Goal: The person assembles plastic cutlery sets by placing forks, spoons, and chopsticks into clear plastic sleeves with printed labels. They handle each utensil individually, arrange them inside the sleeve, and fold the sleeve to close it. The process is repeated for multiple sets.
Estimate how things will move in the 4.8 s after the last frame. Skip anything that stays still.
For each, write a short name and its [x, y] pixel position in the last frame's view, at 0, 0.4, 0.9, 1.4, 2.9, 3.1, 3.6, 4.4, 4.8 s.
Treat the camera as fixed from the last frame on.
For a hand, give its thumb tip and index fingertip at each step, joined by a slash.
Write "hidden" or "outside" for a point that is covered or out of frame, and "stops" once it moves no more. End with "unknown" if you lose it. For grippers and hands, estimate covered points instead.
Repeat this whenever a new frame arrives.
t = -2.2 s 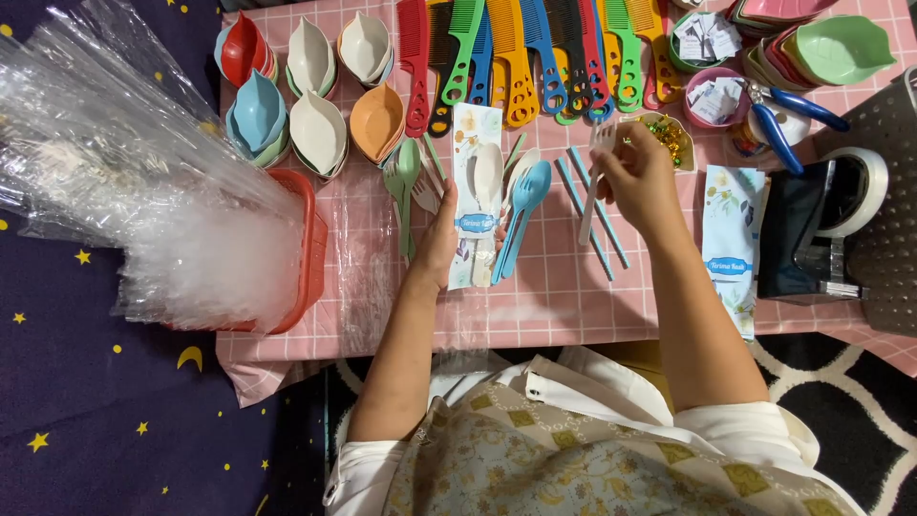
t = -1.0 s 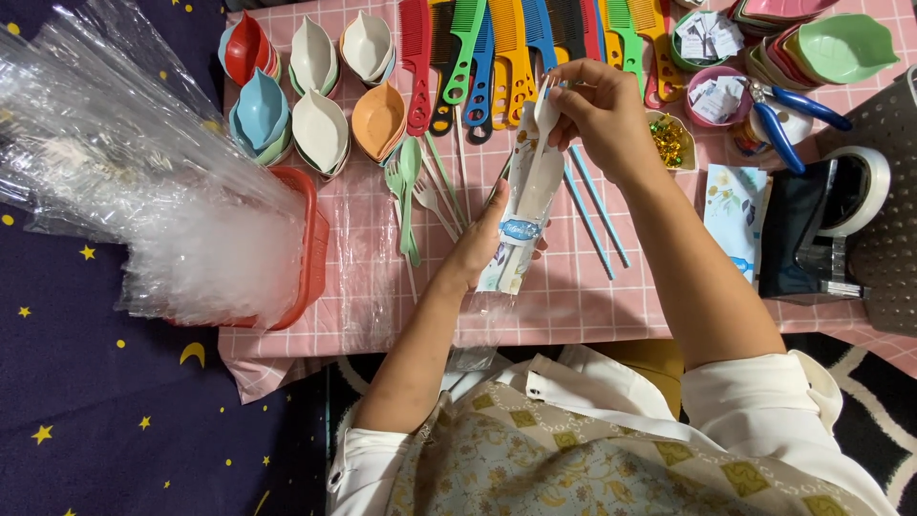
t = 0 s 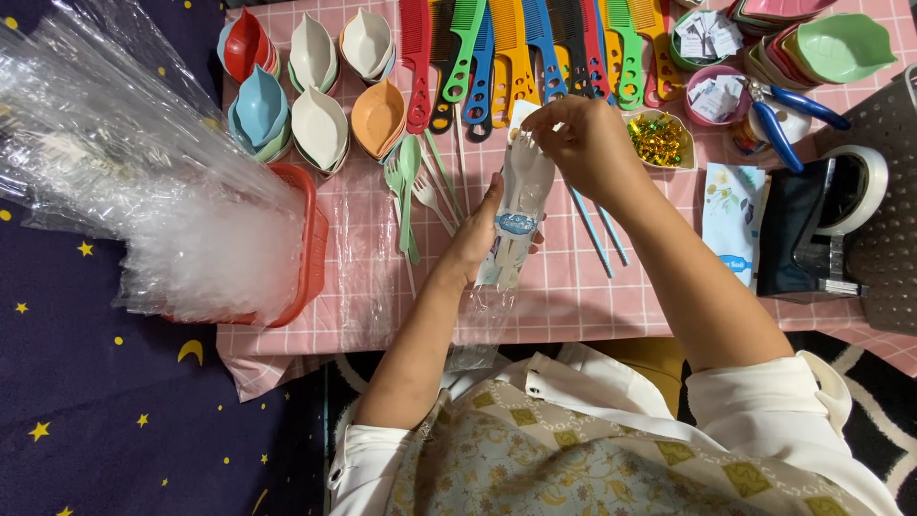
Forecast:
floral label card with cream spoon and clear sleeve: [520, 198] [513, 195] [506, 196] [383, 192] [377, 198] [379, 198] [393, 196] [420, 193] [433, 192]
cream plastic fork: [514, 201] [505, 211] [499, 213] [387, 211] [381, 215] [383, 215] [396, 213] [420, 210] [431, 210]
pair of cream chopsticks: [454, 183] [454, 183] [454, 183] [454, 183] [447, 210] [448, 210] [575, 111] [664, 123] [657, 127]
left hand: [495, 177]/[535, 192] [493, 160]/[535, 199] [484, 170]/[527, 214] [347, 181]/[405, 178] [338, 187]/[403, 194] [341, 187]/[406, 194] [357, 185]/[426, 198] [386, 179]/[448, 191] [401, 176]/[457, 190]
right hand: [539, 129]/[521, 130] [533, 149]/[522, 142] [521, 156]/[508, 150] [483, 131]/[474, 136] [431, 169]/[439, 166] [428, 168]/[437, 165] [572, 104]/[574, 74] [676, 85]/[675, 67] [666, 97]/[659, 81]

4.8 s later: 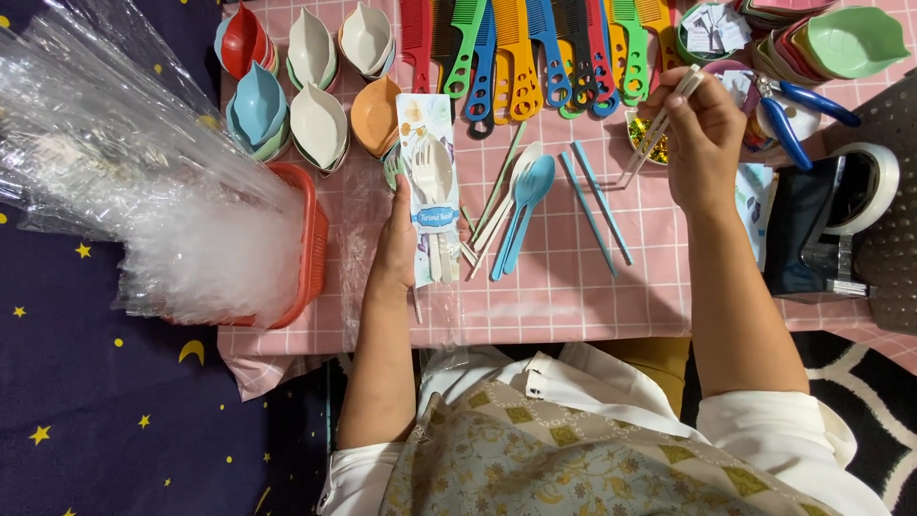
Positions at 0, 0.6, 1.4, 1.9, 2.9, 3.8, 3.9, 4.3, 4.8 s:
floral label card with cream spoon and clear sleeve: [431, 191] [462, 192] [499, 194] [527, 198] [524, 201] [525, 204] [521, 204] [514, 212] [509, 210]
cream plastic fork: [430, 209] [459, 211] [492, 216] [519, 226] [516, 227] [517, 230] [516, 228] [508, 236] [505, 235]
pair of cream chopsticks: [659, 126] [680, 134] [647, 121] [616, 103] [604, 78] [528, 153] [526, 159] [515, 183] [505, 195]
left hand: [399, 176]/[456, 188] [435, 176]/[482, 187] [471, 176]/[524, 206] [502, 182]/[506, 181] [511, 192]/[543, 215] [502, 181]/[549, 219] [500, 180]/[547, 214] [490, 175]/[546, 198] [488, 171]/[543, 197]
right hand: [669, 94]/[662, 78] [690, 95]/[688, 60] [656, 95]/[668, 59] [666, 57]/[704, 26] [660, 16]/outside [548, 72]/[540, 52] [547, 81]/[542, 62] [538, 105]/[529, 93] [525, 124]/[513, 115]

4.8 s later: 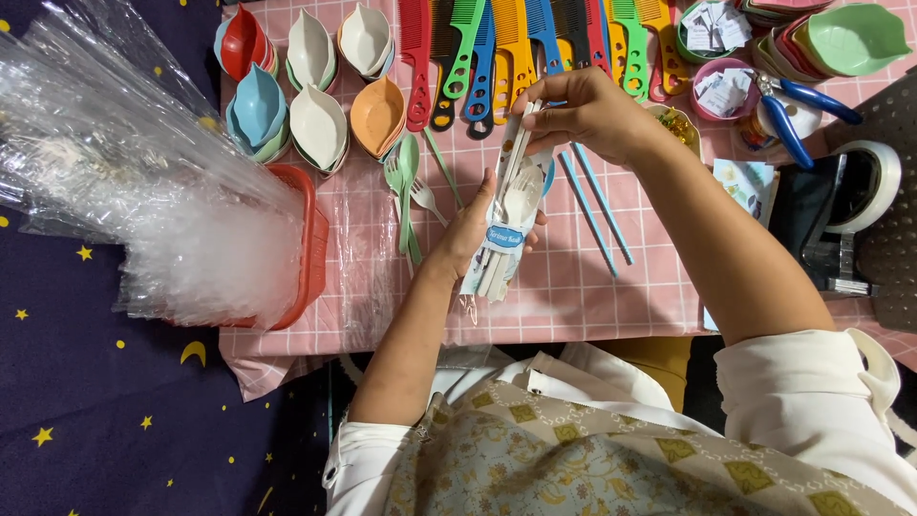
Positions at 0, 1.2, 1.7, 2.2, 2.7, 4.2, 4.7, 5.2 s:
floral label card with cream spoon and clear sleeve: [510, 209] [504, 205] [497, 214] [501, 226] [504, 238] [549, 181] [536, 190] [590, 193]
cream plastic fork: [506, 235] [503, 231] [499, 234] [501, 247] [503, 255] [545, 202] [531, 213] [576, 220]
pair of cream chopsticks: [506, 195] [493, 206] [486, 219] [489, 234] [491, 244] [535, 183] [517, 196] [575, 198]
left hand: [488, 170]/[544, 197] [479, 166]/[534, 188] [466, 132]/[530, 154] [468, 136]/[538, 139] [473, 150]/[539, 154] [525, 274]/[529, 238] [530, 259]/[533, 239] [561, 261]/[567, 253]
right hand: [525, 124]/[514, 114] [522, 122]/[506, 119] [500, 118]/[490, 116] [517, 115]/[509, 114] [507, 160]/[502, 158] [584, 43]/[583, 57] [604, 48]/outside [663, 112]/[651, 114]

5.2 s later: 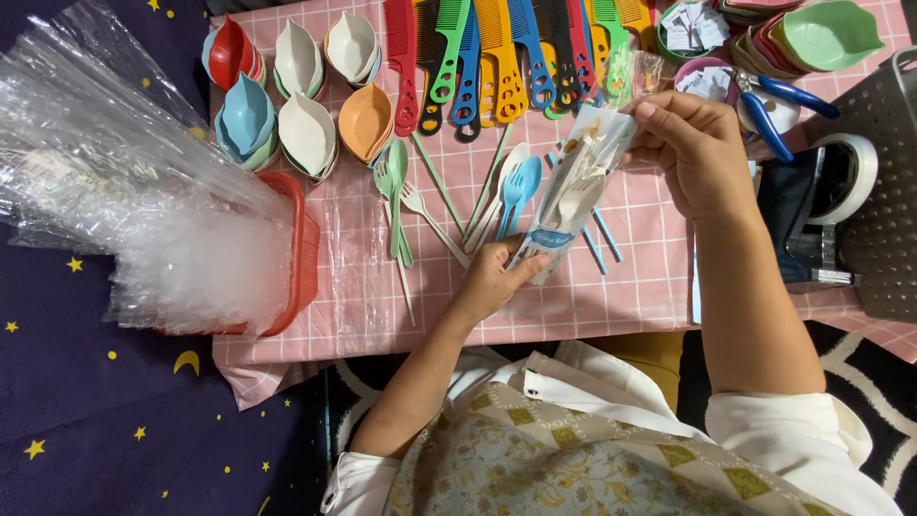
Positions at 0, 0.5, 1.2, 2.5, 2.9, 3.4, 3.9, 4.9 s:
floral label card with cream spoon and clear sleeve: [573, 191] [570, 210] [573, 205] [579, 198] [576, 201] [572, 202] [569, 207] [577, 223]
pair of cream chopsticks: [559, 196] [553, 214] hidden hidden hidden hidden hidden hidden
left hand: [548, 259]/[554, 251] [552, 235]/[562, 215] [552, 164]/[556, 159] [570, 194]/[566, 179] [573, 190]/[564, 172] [569, 183]/[560, 157] [541, 165]/[536, 157] [560, 205]/[569, 203]
right hand: [640, 109]/[629, 112] [639, 119]/[624, 105] [628, 149]/[632, 146] [640, 127]/[634, 123] [626, 131]/[623, 127] [617, 146]/[614, 138] [625, 160]/[619, 151] [620, 203]/[621, 202]

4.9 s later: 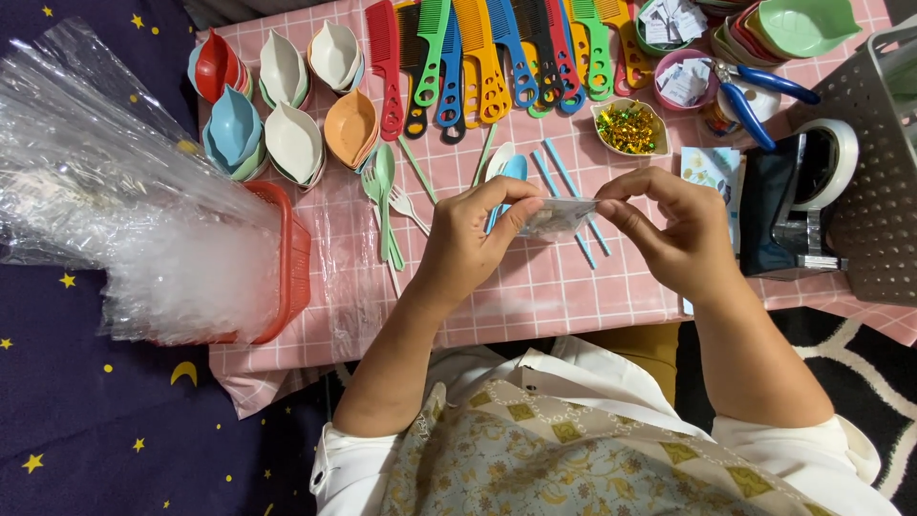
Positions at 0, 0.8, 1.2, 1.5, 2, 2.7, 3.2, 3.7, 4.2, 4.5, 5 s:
floral label card with cream spoon and clear sleeve: [556, 219] [562, 221] [542, 214] [527, 217] [509, 177] [526, 146] [550, 138] [543, 140] [550, 141] [546, 140] [540, 140]
pair of cream chopsticks: hidden hidden [547, 186] [534, 189] [514, 158] [531, 132] [557, 123] [551, 126] [556, 127] [553, 125] [548, 127]
left hand: [537, 202]/[546, 200] [531, 218]/[542, 210] [496, 261]/[515, 239] [499, 272]/[499, 234] [508, 260]/[491, 200] [519, 235]/[503, 179] [542, 227]/[525, 169] [536, 230]/[520, 174] [541, 230]/[524, 172] [537, 230]/[522, 172] [532, 235]/[517, 177]
right hand: [598, 198]/[599, 197] [608, 207]/[602, 211] [576, 278]/[572, 274] [559, 298]/[553, 297] [556, 251]/[555, 250] [868, 229]/[856, 240] [838, 248]/[825, 248] [836, 244]/[832, 254] [827, 270]/[826, 281] [822, 277]/[818, 284] [748, 285]/[755, 289]

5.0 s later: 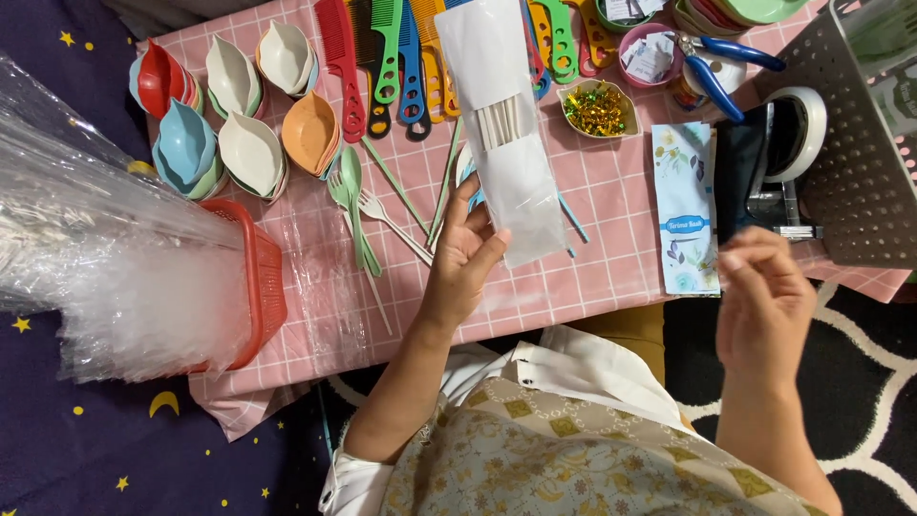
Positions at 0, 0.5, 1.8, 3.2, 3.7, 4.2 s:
floral label card with cream spoon and clear sleeve: [504, 133] [510, 137] [506, 140] [518, 154] [476, 191] [459, 202]
pair of cream chopsticks: [512, 119] [520, 124] [515, 126] [525, 139] hidden hidden
left hand: [505, 233]/[485, 174] [511, 239]/[494, 175] [506, 240]/[489, 176] [504, 256]/[492, 190] [381, 226]/[419, 181] [435, 174]/[437, 161]
right hand: [726, 264]/[733, 268] [538, 233]/[543, 234] [539, 237]/[538, 238] [575, 205]/[592, 157] [496, 214]/[493, 196] [486, 246]/[502, 256]

